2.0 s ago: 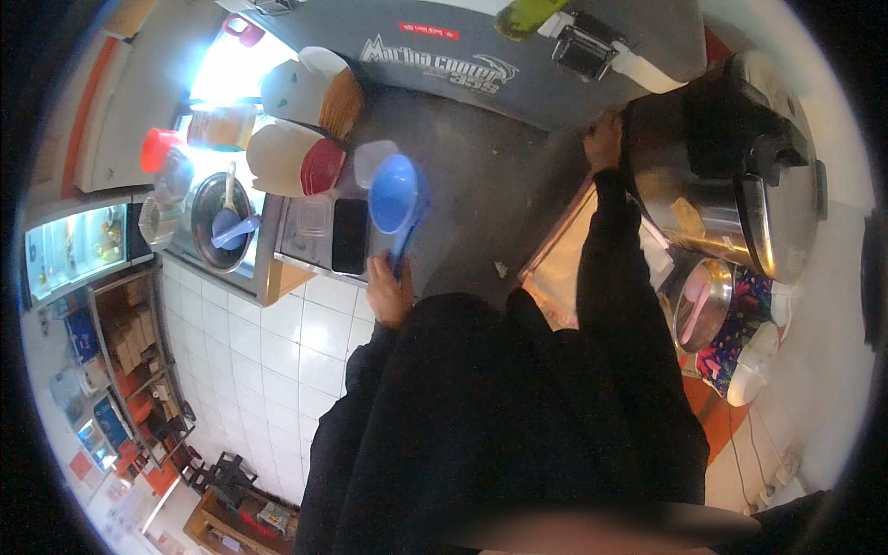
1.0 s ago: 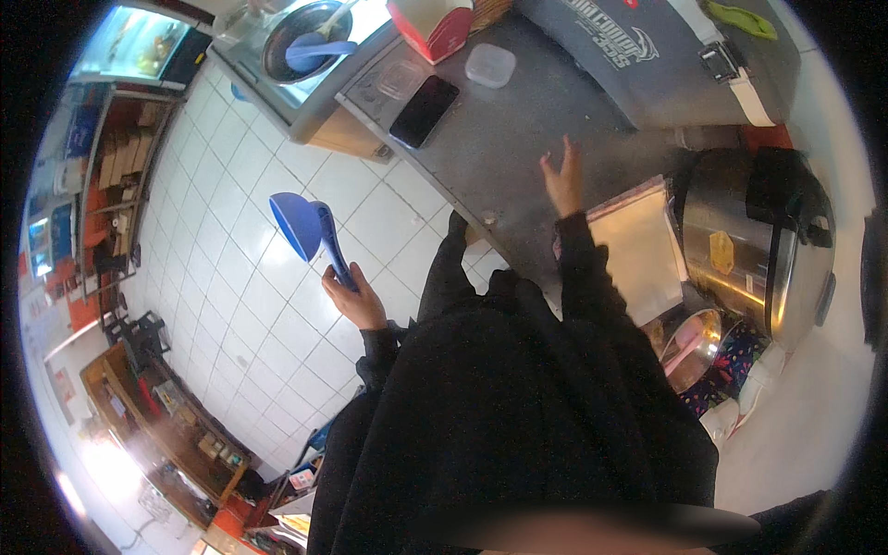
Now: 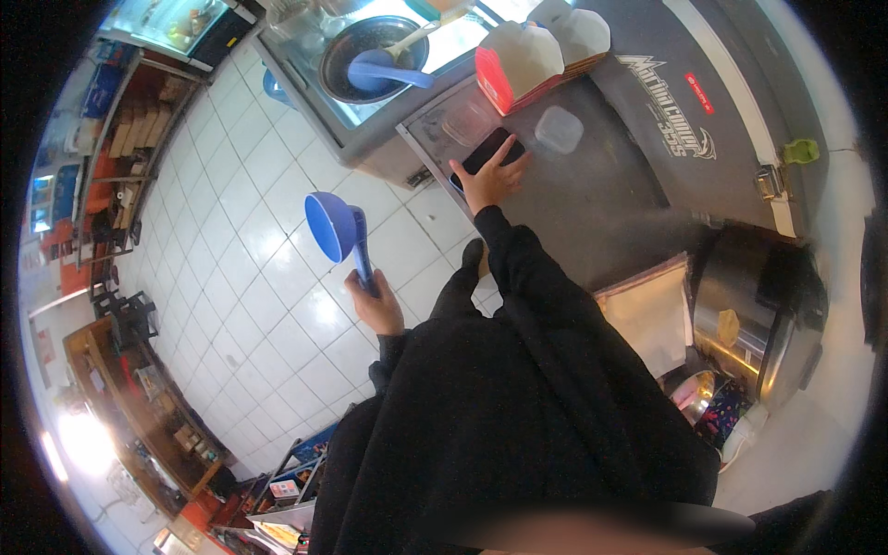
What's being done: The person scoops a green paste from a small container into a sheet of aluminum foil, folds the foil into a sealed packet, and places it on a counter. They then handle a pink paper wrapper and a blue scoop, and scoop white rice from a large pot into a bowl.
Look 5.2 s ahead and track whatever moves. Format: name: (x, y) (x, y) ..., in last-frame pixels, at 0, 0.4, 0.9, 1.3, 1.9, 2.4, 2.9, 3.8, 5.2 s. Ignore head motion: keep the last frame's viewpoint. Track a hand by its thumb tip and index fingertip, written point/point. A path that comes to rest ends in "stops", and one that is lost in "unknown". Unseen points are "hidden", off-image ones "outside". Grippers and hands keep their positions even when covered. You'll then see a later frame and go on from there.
blue plastic rice scoop: (341, 233) (338, 233) (334, 221) (360, 194) (395, 168) (380, 187) (309, 278) (316, 253) (359, 321)
black smartphone: (487, 154) (484, 165) (484, 165) (484, 165) (484, 165) (484, 165) (488, 147) (459, 106) (462, 117)
small clear plastic container: (466, 121) (465, 122) (555, 129) (564, 138) (655, 185) (705, 220) stops
translucent square plastic lid: (558, 129) (558, 129) (558, 129) (559, 144) (654, 185) (707, 217) stops
left hand: (377, 272)/(362, 273) (374, 270)/(360, 271) (374, 258)/(357, 259) (394, 239)/(376, 238) (426, 219)/(406, 217) (414, 234)/(397, 235) (358, 302)/(346, 304) (358, 287)/(346, 287) (404, 356)/(394, 355)
right hand: (458, 166)/(508, 135) (456, 139)/(466, 103) (558, 157)/(561, 110) (553, 168)/(555, 121) (676, 221)/(693, 206) (542, 217)/(555, 202) (458, 163)/(509, 143) (436, 105)/(494, 100) (463, 213)/(451, 206)

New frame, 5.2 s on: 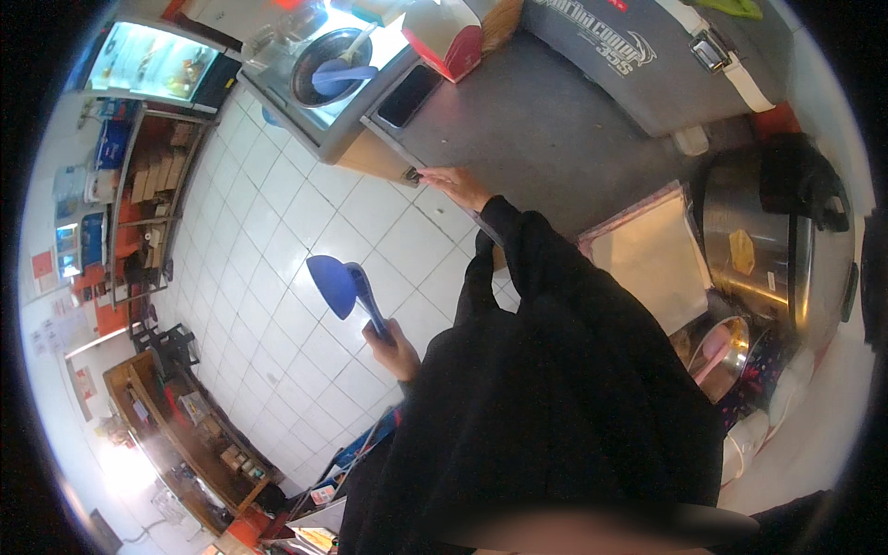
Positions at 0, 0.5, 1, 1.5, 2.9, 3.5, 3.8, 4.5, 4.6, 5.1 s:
blue plastic rice scoop: (343, 289) (367, 291) (742, 261) (818, 137) hidden hidden (676, 485) (428, 458) (429, 460) (492, 519)
green plastic tongs: (730, 7) (730, 7) (730, 7) (730, 7) outside (758, 12) (749, 386) (507, 507) (513, 511) (520, 533)
left hand: (388, 321)/(379, 321) (413, 328)/(399, 327) (554, 310)/(569, 290) (576, 291)/(593, 271) outside (727, 38)/(711, 15) (734, 385)/(728, 378) (502, 504)/(510, 502) (492, 504)/(498, 502) (535, 488)/(538, 489)
right hand: (430, 177)/(422, 175) (457, 193)/(453, 181) (710, 286)/(709, 281) (819, 175)/(823, 162) (855, 317)/(859, 318) unknown

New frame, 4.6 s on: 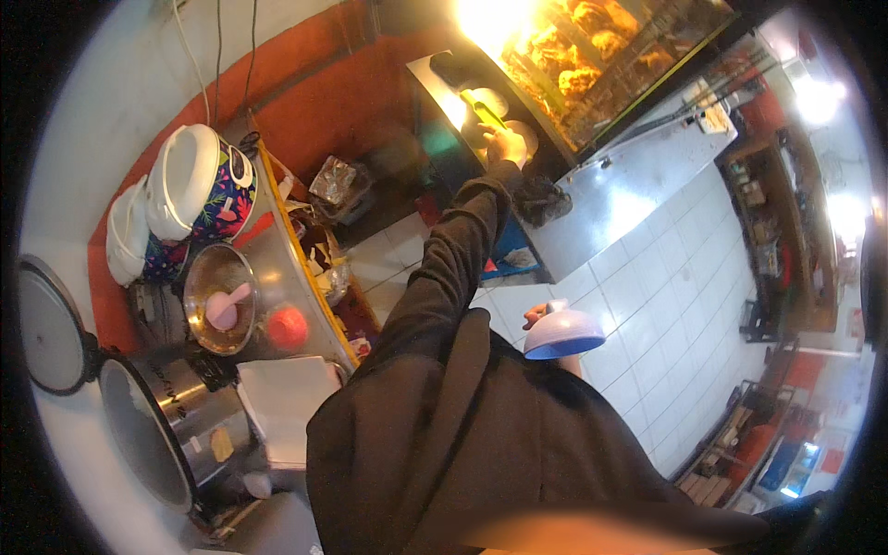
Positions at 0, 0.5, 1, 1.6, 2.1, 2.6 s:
blue plastic rice scoop: (563, 333) (520, 177) (334, 338) (281, 358) (113, 332) (178, 456)
left hand: (514, 139)/(506, 135) (452, 191)/(449, 180) (347, 442)/(347, 456) (303, 414)/(284, 432) (309, 457)/(303, 471) (178, 489)/(195, 518)
right hand: (534, 312)/(535, 314) (506, 201)/(505, 209) (348, 326)/(346, 320) (294, 358)/(279, 347) (123, 325)/(122, 323) (162, 444)/(161, 451)

